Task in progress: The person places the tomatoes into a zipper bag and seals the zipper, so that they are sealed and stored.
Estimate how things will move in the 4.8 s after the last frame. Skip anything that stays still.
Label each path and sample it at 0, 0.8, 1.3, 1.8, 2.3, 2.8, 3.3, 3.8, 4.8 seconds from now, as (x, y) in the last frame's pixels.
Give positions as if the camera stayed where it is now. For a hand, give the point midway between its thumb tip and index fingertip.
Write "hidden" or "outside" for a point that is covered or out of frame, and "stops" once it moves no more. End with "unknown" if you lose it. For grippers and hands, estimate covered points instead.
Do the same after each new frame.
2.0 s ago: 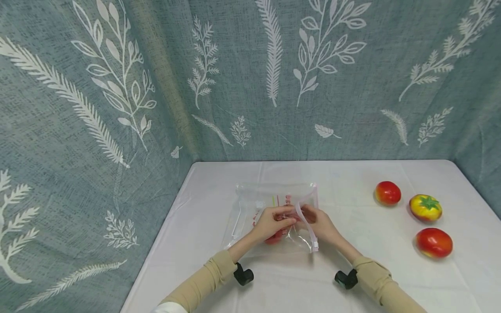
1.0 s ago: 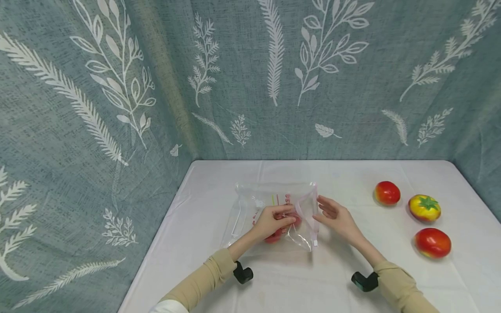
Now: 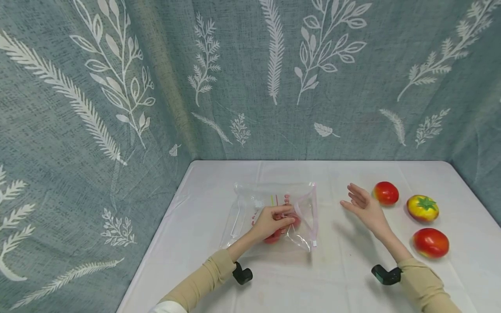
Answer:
red tomato with yellow top: (386, 193) (386, 193) (386, 193) (386, 193) (385, 193) (387, 193) (387, 193) (388, 191) (372, 188)
right hand: (334, 191) (362, 181) (370, 180) (376, 184) (375, 187) (377, 189) (378, 189) (378, 188) (364, 186)

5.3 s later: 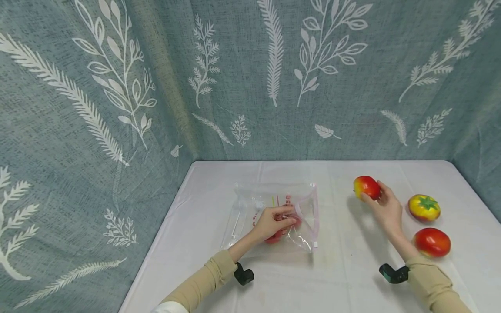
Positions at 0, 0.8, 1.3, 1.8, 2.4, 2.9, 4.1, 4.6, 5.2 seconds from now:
red tomato with yellow top: (366, 188) (347, 194) (336, 200) (328, 207) (319, 214) (315, 218) (308, 219) (303, 219) (296, 222)
red tomato: (289, 217) (289, 217) (289, 217) (289, 217) (289, 217) (289, 217) (284, 211) (279, 209) (274, 208)
right hand: (358, 186) (340, 191) (329, 198) (320, 205) (311, 211) (306, 214) (296, 215) (294, 214) (288, 216)

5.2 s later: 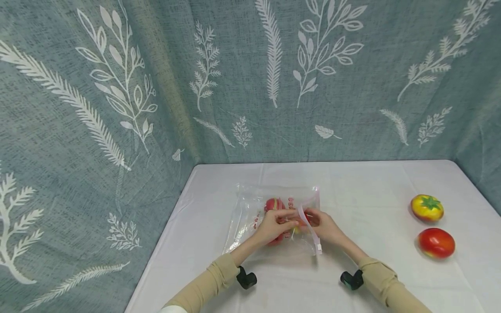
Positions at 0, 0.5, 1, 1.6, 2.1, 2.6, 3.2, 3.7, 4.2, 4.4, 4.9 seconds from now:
right hand: (289, 217) (287, 219) (287, 218) (293, 216) (298, 215) (299, 213) (305, 209) (310, 206) (315, 204) (317, 202) (321, 200)

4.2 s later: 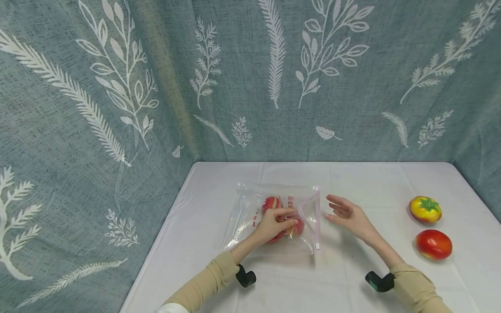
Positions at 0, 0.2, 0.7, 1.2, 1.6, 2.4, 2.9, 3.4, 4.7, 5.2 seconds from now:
right hand: (314, 204) (317, 202) (321, 200) (330, 196) (341, 191) (375, 185) (397, 185) (418, 190) (419, 205) (421, 203)

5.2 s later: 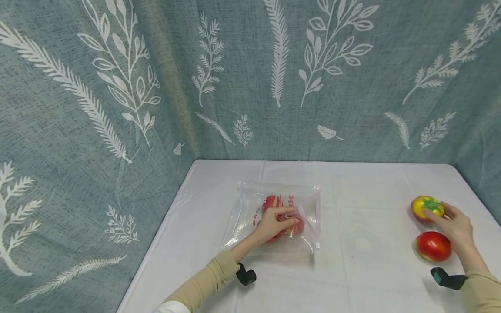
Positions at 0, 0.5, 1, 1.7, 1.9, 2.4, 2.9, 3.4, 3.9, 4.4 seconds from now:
yellow tomato with green stem: (427, 209) (430, 205) (427, 198) (418, 193) (413, 192) (405, 192) (393, 192) (377, 192) (363, 196) (349, 199)
right hand: (422, 205) (426, 202) (422, 195) (411, 190) (406, 189) (397, 187) (385, 187) (370, 187) (354, 191) (342, 193)

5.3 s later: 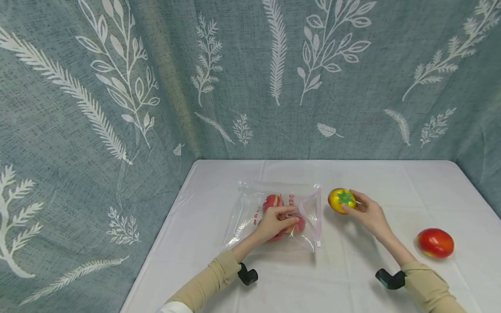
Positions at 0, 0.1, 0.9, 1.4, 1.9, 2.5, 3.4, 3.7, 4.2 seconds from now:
red tomato with yellow top: (294, 223) (294, 223) (294, 223) (294, 223) (294, 223) (294, 223) (284, 226) (281, 226) (280, 225)
yellow tomato with green stem: (342, 201) (340, 202) (325, 210) (318, 214) (316, 215) (315, 214) (307, 215) (303, 217) (300, 215)
red tomato: (272, 234) (272, 234) (272, 234) (272, 234) (272, 234) (272, 234) (257, 230) (253, 231) (252, 231)
right hand: (334, 196) (332, 196) (316, 206) (309, 209) (307, 210) (305, 209) (298, 212) (294, 212) (291, 210)

